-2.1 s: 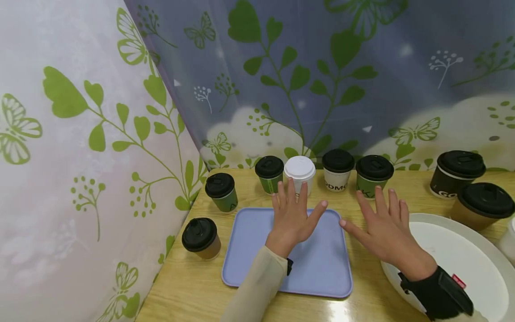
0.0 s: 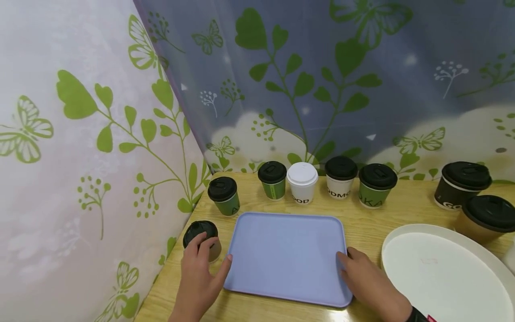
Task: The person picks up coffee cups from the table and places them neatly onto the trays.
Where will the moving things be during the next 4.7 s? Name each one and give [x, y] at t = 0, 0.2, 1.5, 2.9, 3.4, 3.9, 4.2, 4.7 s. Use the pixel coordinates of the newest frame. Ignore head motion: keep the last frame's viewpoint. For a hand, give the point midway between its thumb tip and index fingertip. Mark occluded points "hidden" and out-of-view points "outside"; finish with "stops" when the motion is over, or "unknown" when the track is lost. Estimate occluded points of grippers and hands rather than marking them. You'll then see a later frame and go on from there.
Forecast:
small brown paper cup with black lid: [203, 241] [203, 241] [207, 237] [249, 217] [267, 217] [268, 222] [270, 227] [271, 230]
left hand: [226, 244] [220, 243] [219, 229] [258, 209] [273, 207] [272, 210] [274, 214] [276, 217]

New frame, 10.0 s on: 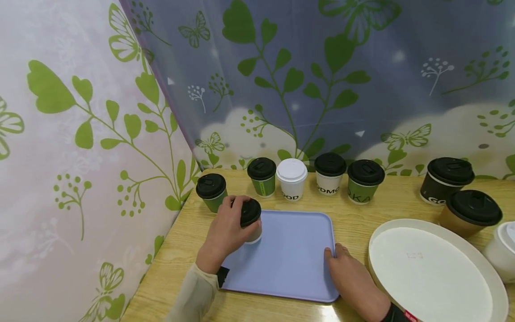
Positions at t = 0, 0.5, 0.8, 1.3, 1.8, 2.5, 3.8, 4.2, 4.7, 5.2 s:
small brown paper cup with black lid: [250, 220] [249, 219] [247, 218] [242, 215] [239, 214] stops
green paper cup with black lid: [212, 191] [212, 191] [212, 191] [212, 191] [212, 191] [212, 191] [212, 191] [210, 195] [209, 197] [204, 202]
left hand: [255, 208] [253, 207] [252, 206] [247, 204] [244, 203] [245, 202] [215, 194] [212, 196] [210, 195] [203, 193]

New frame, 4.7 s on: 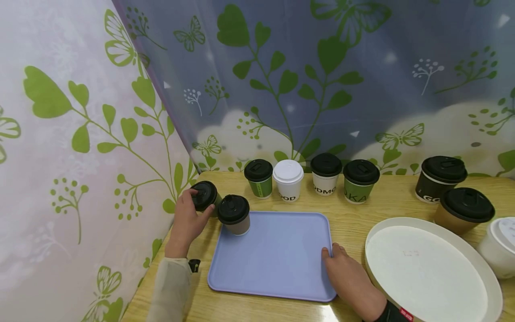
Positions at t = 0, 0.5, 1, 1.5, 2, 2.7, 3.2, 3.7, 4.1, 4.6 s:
green paper cup with black lid: [205, 199] [201, 204] [189, 201] [205, 224] [221, 254] [226, 278] [211, 270] [205, 266] stops
left hand: [208, 197] [200, 195] [191, 194] [208, 213] [228, 248] [232, 269] [219, 259] [212, 255] [215, 254] [216, 253]

